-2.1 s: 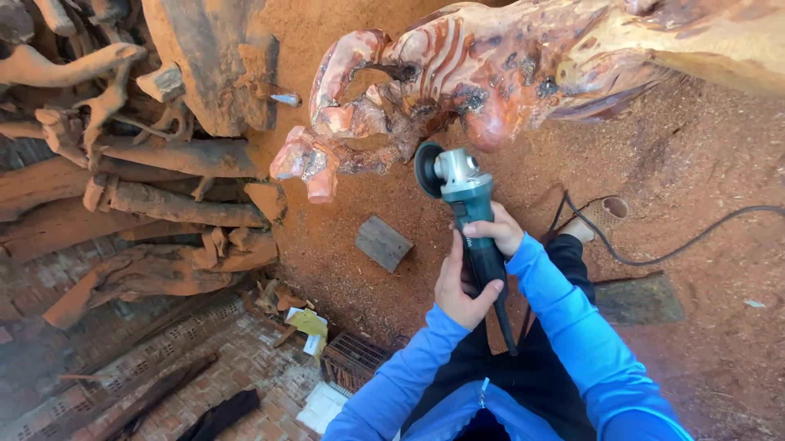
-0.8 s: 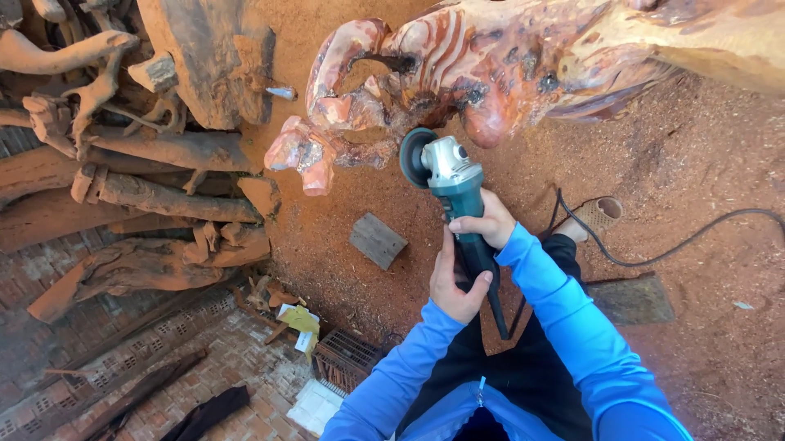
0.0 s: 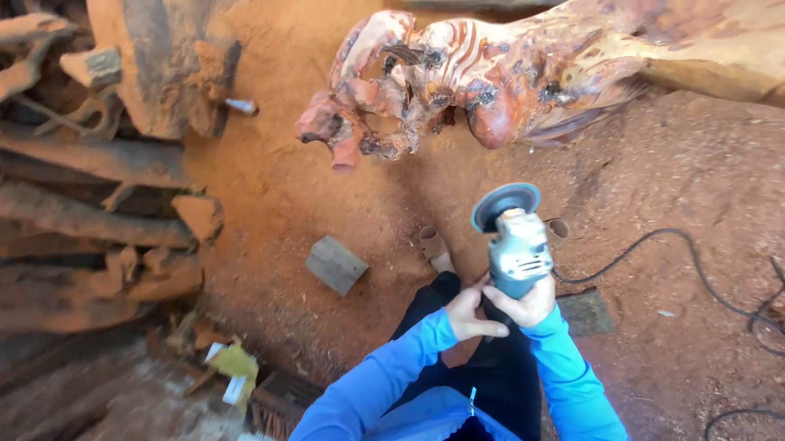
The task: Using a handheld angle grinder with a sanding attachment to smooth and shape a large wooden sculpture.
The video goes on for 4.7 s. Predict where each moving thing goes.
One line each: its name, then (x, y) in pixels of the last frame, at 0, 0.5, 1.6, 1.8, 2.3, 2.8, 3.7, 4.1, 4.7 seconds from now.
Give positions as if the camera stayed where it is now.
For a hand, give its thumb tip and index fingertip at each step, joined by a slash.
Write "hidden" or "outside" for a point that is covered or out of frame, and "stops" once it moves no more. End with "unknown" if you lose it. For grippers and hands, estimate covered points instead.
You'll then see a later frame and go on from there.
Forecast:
teal corded angle grinder: (518, 260) (498, 282) (456, 210) (456, 197) (451, 186) (452, 185) (453, 187) (468, 199) (455, 182)
left hand: (509, 331)/(502, 264) (476, 358)/(488, 312) (473, 213)/(488, 215) (461, 202)/(476, 208) (458, 192)/(472, 196) (461, 193)/(474, 194) (477, 194)/(488, 193) (483, 208)/(496, 206) (467, 192)/(482, 190)
right hand: (483, 285)/(497, 263) (456, 307)/(480, 286) (469, 265)/(479, 205) (476, 249)/(481, 190) (474, 236)/(476, 175) (470, 239)/(474, 179) (461, 254)/(468, 190) (487, 256)/(484, 189) (476, 235)/(479, 169)

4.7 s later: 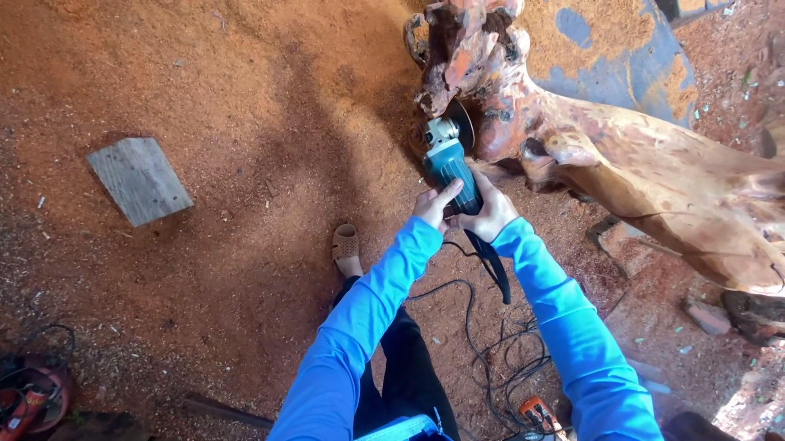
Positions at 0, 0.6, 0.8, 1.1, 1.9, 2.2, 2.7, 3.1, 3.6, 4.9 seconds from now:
teal corded angle grinder: (449, 167) (454, 167) (458, 167) (493, 202) (420, 214) (426, 165) (443, 167) (453, 169) (459, 170) (448, 231)
left hand: (464, 180)/(458, 187) (472, 181)/(470, 188) (475, 183)/(473, 190) (488, 225)/(485, 220) (425, 273)/(415, 240) (422, 225)/(405, 201) (452, 227)/(423, 203) (451, 226)/(420, 212) (452, 226)/(424, 215) (441, 297)/(434, 275)
right hand: (448, 221)/(469, 168) (452, 225)/(474, 169) (454, 226)/(477, 167) (468, 266)/(501, 208) (402, 235)/(424, 213) (412, 181)/(429, 163) (417, 180)/(428, 167) (434, 180)/(439, 171) (442, 183)/(439, 175) (425, 274)/(430, 245)

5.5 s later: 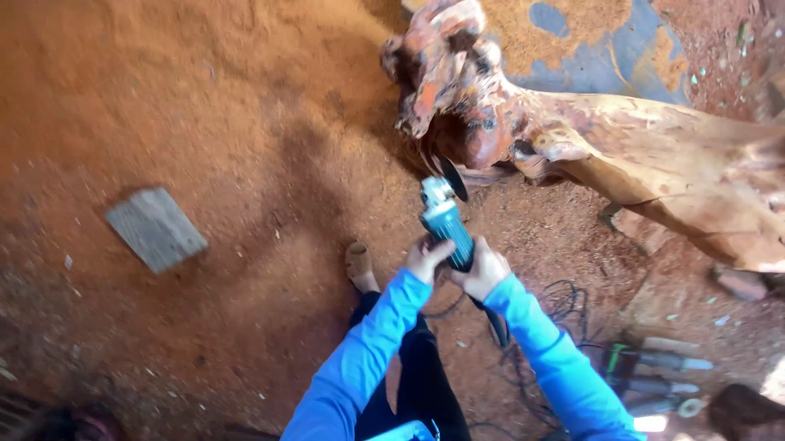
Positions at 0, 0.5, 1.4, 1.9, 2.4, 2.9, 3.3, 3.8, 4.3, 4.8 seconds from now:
teal corded angle grinder: (446, 225) (438, 177) (445, 173) (449, 172) (563, 285) (437, 196) (428, 174) (425, 168) (426, 169) (430, 172)
left hand: (463, 242)/(454, 230) (445, 187)/(444, 197) (456, 181)/(451, 196) (464, 180)/(451, 199) (562, 318)/(545, 297) (444, 207)/(443, 217) (430, 178)/(435, 193) (423, 176)/(428, 190) (428, 176)/(434, 187) (435, 179)/(438, 190)
right hand: (448, 275)/(470, 250) (439, 232)/(460, 202) (450, 229)/(467, 200) (455, 232)/(471, 200) (542, 339)/(565, 315) (434, 248)/(454, 194) (424, 218)/(450, 174) (422, 211)/(448, 170) (420, 213)/(449, 170) (425, 218)/(453, 171)

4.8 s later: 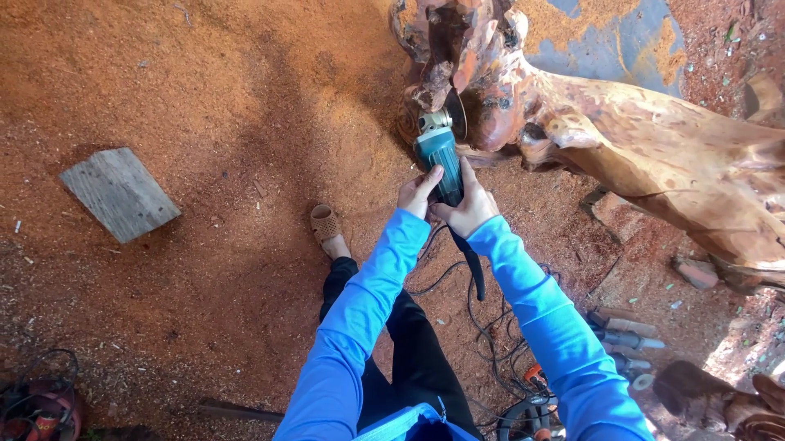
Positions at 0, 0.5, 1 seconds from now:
teal corded angle grinder: (439, 156) (442, 229) (437, 179)
left hand: (444, 163)/(444, 176) (455, 241)/(446, 240) (438, 192)/(447, 190)
right hand: (432, 205)/(463, 157) (436, 278)/(465, 225) (442, 229)/(465, 174)

